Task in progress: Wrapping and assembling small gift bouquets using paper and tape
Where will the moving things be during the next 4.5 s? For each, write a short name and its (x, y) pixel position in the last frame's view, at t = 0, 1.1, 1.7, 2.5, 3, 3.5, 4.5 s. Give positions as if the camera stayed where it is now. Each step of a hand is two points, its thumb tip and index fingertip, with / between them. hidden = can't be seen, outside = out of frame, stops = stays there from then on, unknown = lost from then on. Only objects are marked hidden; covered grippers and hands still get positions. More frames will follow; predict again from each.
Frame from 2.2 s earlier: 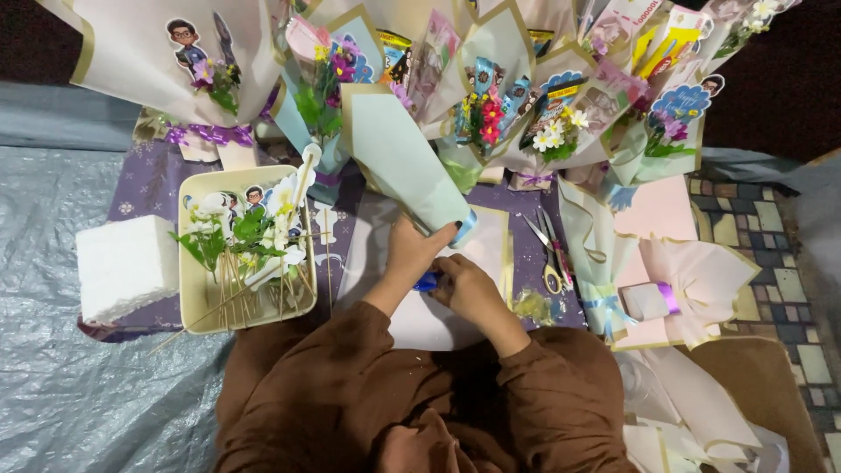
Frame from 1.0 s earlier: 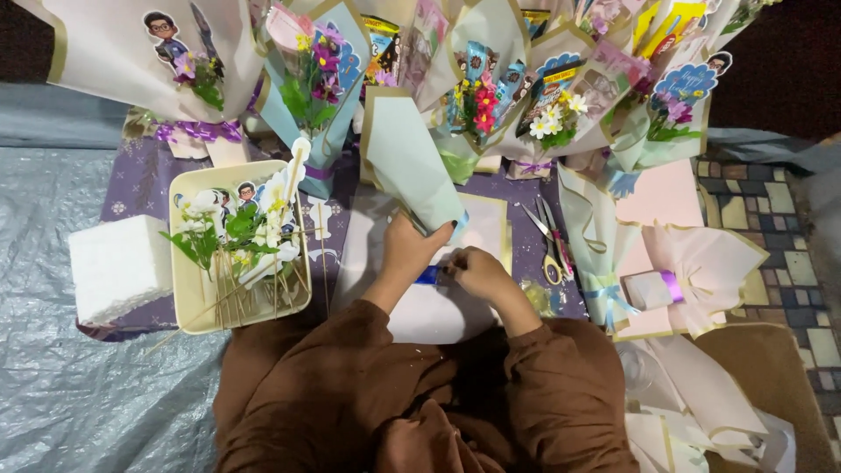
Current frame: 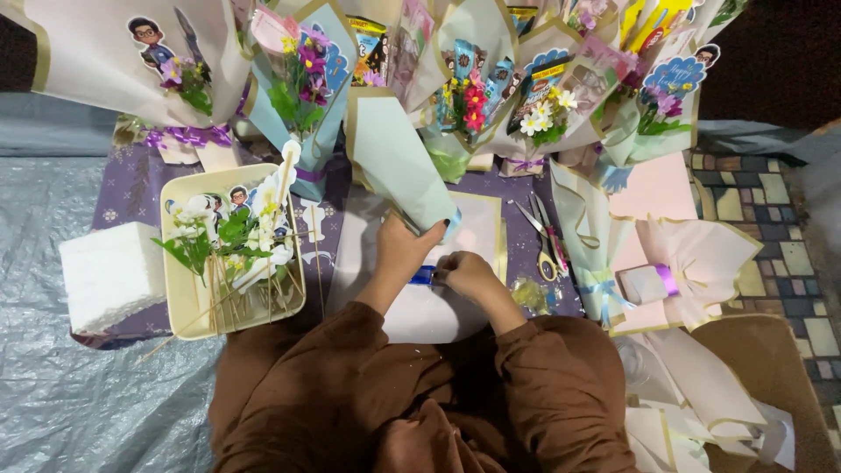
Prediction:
pale blue paper bouquet wrap with gold edge and blue ribbon: (402, 169) (369, 151) (366, 149) (372, 153) (386, 156) (391, 157) (393, 159)
left hand: (442, 224)/(415, 203) (444, 208)/(411, 191) (434, 201)/(407, 195) (435, 202)/(406, 197) (442, 211)/(411, 200) (450, 211)/(417, 202) (451, 217)/(418, 207)
right hand: (436, 276)/(443, 272) (474, 237)/(468, 236) (491, 227)/(485, 215) (477, 231)/(490, 196) (469, 234)/(480, 197) (466, 235)/(478, 200) (465, 235)/(474, 202)

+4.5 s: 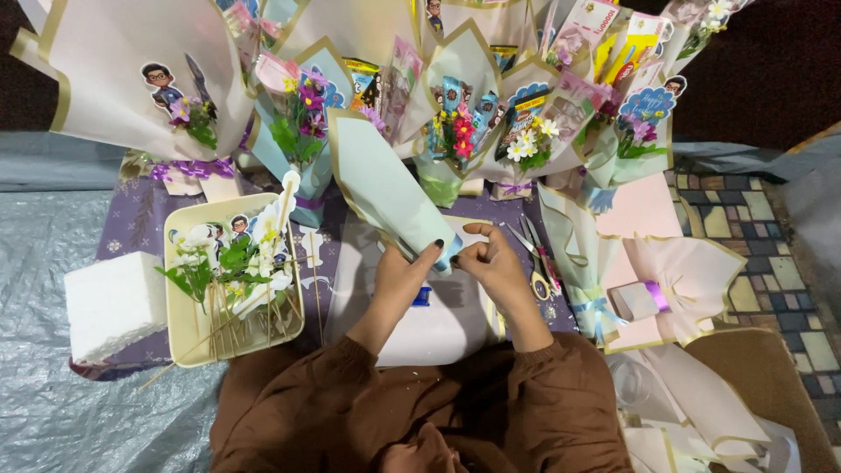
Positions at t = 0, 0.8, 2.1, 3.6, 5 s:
pale blue paper bouquet wrap with gold edge and blue ribbon: (389, 192) (390, 193) (358, 189) (420, 175) (420, 177)
left hand: (445, 245)/(413, 235) (443, 247)/(414, 233) (429, 236)/(401, 223) (449, 244)/(408, 221) (447, 241)/(397, 223)
right hand: (459, 261)/(467, 230) (456, 259)/(470, 236) (439, 251)/(449, 260) (424, 306)/(427, 293) (434, 301)/(438, 293)

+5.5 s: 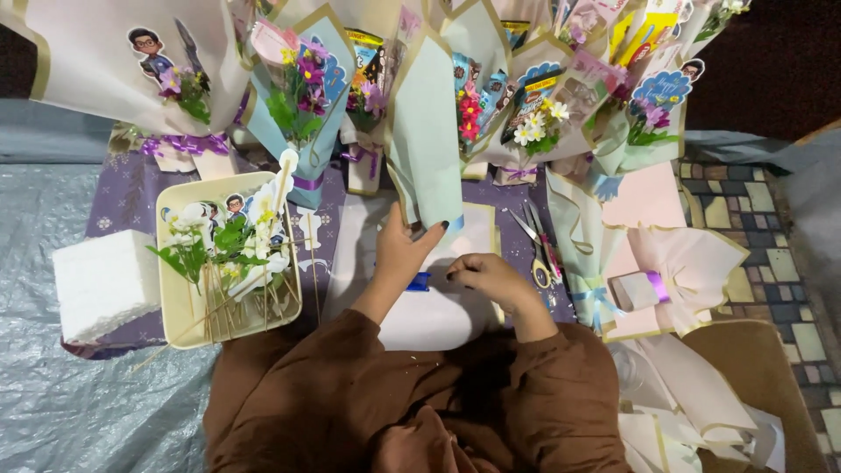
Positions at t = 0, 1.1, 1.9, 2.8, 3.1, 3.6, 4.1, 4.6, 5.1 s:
pale blue paper bouquet wrap with gold edge and blue ribbon: (427, 145) (456, 154) (449, 154) (449, 151) (446, 147) (444, 145) (451, 147) (462, 151) (449, 143)
left hand: (455, 217)/(404, 195) (459, 251)/(439, 215) (464, 251)/(435, 206) (467, 251)/(434, 204) (467, 249)/(436, 207) (470, 246)/(438, 210) (467, 250)/(436, 209) (469, 259)/(444, 211) (460, 252)/(433, 214)
right hand: (455, 279)/(451, 278) (481, 233)/(474, 230) (478, 239)/(472, 235) (470, 238)/(468, 231) (468, 241)/(469, 229) (462, 242)/(466, 227) (457, 240)/(494, 214) (470, 227)/(504, 206) (464, 229)/(475, 219)

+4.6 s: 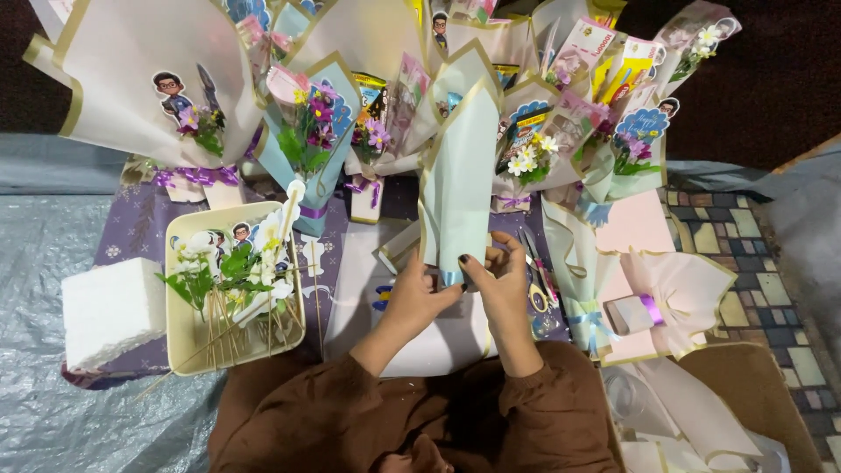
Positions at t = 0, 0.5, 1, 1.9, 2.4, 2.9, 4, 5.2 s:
pale blue paper bouquet wrap with gold edge and blue ribbon: (457, 187) (445, 179) (448, 180) (472, 186) (384, 247) (403, 312) (402, 368) (400, 382)
left hand: (465, 288)/(441, 242) (456, 281)/(430, 244) (443, 272)/(428, 250) (455, 284)/(399, 260) (450, 306)/(431, 278) (425, 400)/(409, 373) (386, 450)/(382, 408) (389, 421)/(384, 401)
right hand: (465, 256)/(497, 236) (459, 259)/(470, 249) (458, 265)/(465, 261) (456, 297)/(486, 267) (452, 346)/(467, 346) (464, 421)/(479, 387) (405, 430)/(411, 414) (414, 432)/(413, 412)

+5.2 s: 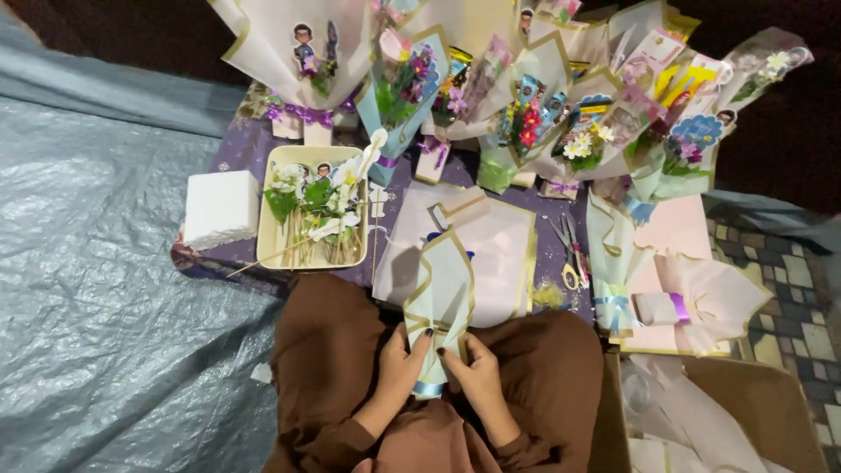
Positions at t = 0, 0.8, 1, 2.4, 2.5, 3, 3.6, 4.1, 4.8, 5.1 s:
pale blue paper bouquet wrap with gold edge and blue ribbon: (440, 311) (449, 304) (447, 325) (423, 281) (381, 264) (215, 287) (214, 275) stops
white flower sprig with green leaves: (282, 194) (282, 194) (282, 194) (282, 194) (282, 194) (282, 194) (270, 192) (337, 131) (387, 169) (446, 205)
left hand: (426, 340)/(423, 327) (442, 368)/(440, 348) (444, 359)/(437, 334) (424, 357)/(419, 324) (399, 343)/(393, 313) (278, 309)/(275, 291) (302, 302)/(280, 293) (299, 303)/(277, 290) (304, 306)/(285, 296) (296, 307)/(274, 292)
right hand: (446, 354)/(447, 341) (461, 348)/(466, 330) (451, 352)/(459, 331) (484, 320)/(473, 318) (481, 318)/(468, 319) (349, 233)/(351, 241) (273, 188)/(269, 174) (349, 137)/(348, 132) (409, 171)/(408, 171) (467, 207)/(468, 203)

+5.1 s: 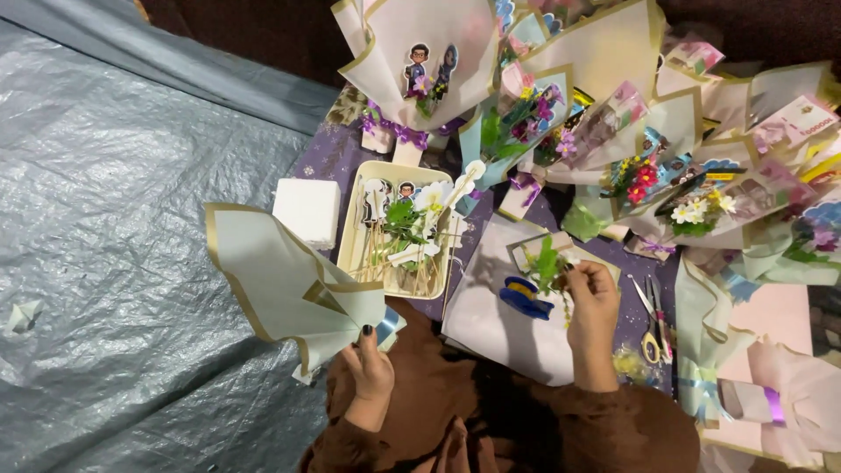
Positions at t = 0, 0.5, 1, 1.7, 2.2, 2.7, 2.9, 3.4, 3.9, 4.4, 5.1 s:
pale blue paper bouquet wrap with gold edge and blue ribbon: (300, 286) (300, 282) (325, 269) (485, 310) (498, 306) (517, 340) (514, 338) (488, 328) (467, 317) (465, 324) (467, 335)
white flower sprig with green leaves: (547, 264) (569, 328) (571, 336) (570, 333) (598, 331) (601, 327) (601, 323) (584, 320) (607, 343) stops
left hand: (368, 337)/(347, 315) (378, 328)/(366, 314) (396, 329)/(384, 319) (498, 378)/(482, 338) (502, 375)/(494, 346) (527, 377)/(514, 398) (521, 379)/(536, 388) (511, 383)/(528, 359) (536, 419)/(529, 370) (553, 425)/(518, 376) (523, 413)/(534, 402)
right hand: (572, 273)/(574, 270) (596, 336)/(598, 328) (625, 348)/(619, 367) (564, 362)/(574, 363) (587, 351)/(598, 355) (590, 348)/(592, 353) (590, 346)/(591, 351) (584, 345)/(601, 356) (554, 396)/(541, 383) (546, 404)/(543, 403) (549, 424)/(544, 411)

